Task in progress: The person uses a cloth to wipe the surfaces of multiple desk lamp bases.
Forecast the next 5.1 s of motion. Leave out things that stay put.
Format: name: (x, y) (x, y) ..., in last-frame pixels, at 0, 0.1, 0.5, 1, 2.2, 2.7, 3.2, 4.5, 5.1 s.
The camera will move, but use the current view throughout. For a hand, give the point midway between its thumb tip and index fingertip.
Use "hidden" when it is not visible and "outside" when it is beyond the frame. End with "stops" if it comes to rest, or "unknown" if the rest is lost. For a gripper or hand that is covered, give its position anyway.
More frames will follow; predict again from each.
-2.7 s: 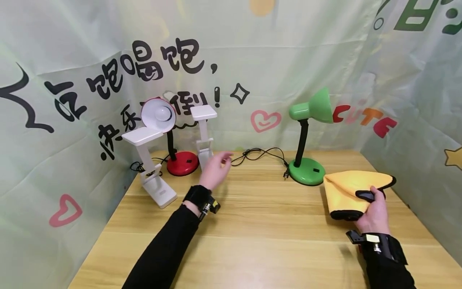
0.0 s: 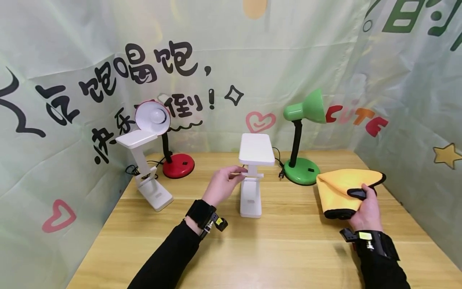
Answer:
white folding desk lamp: (252, 172) (256, 173) (261, 175) stops
yellow cloth with black trim: hidden hidden hidden (314, 186) (273, 204) (273, 194) (272, 208) (272, 194) (272, 213)
left hand: (255, 174) (257, 176) (265, 179) stops

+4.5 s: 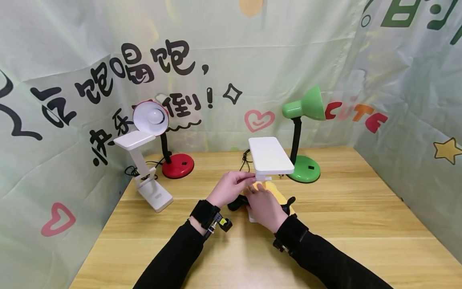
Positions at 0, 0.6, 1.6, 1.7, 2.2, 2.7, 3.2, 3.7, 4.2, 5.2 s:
yellow cloth with black trim: (272, 193) (273, 212) (272, 193) (272, 192) (271, 202) (271, 214) (270, 196) (270, 193) (271, 210) (270, 196)
right hand: (255, 198) (260, 225) (255, 198) (254, 196) (257, 213) (258, 226) (255, 201) (255, 198) (258, 221) (256, 200)

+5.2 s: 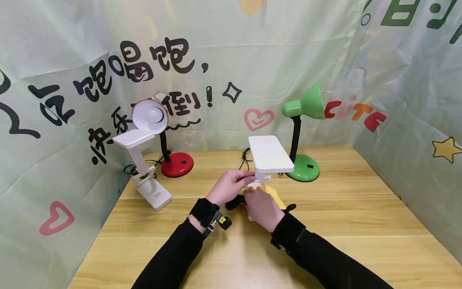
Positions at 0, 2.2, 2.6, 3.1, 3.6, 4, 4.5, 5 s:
yellow cloth with black trim: (270, 195) (277, 198) (284, 212) (285, 218) (284, 214) (283, 210) (287, 223) (276, 201)
right hand: (256, 199) (278, 171) (283, 192) (286, 200) unknown

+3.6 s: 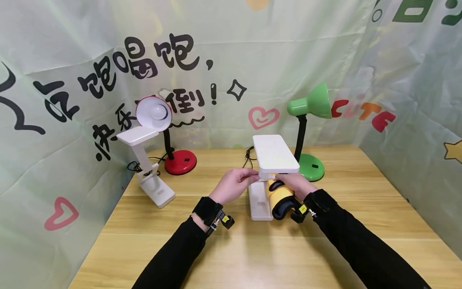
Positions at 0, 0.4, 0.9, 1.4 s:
yellow cloth with black trim: (287, 214) (286, 211) (291, 224) (280, 201)

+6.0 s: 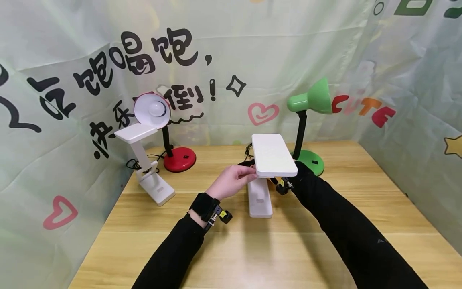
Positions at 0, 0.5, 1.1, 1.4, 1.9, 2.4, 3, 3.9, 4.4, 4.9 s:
yellow cloth with black trim: hidden (282, 182) (275, 197) (273, 191) (272, 186) (276, 204) (269, 186) (272, 206) (268, 187) (268, 189)

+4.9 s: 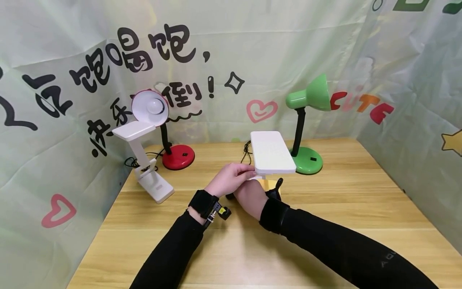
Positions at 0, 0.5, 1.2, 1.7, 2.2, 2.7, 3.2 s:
yellow cloth with black trim: (266, 186) (272, 200) (268, 182) (267, 187) (268, 199) (283, 206) (282, 206)
right hand: (249, 186) (254, 207) (248, 182) (259, 200) (264, 221) (278, 226) (276, 225)

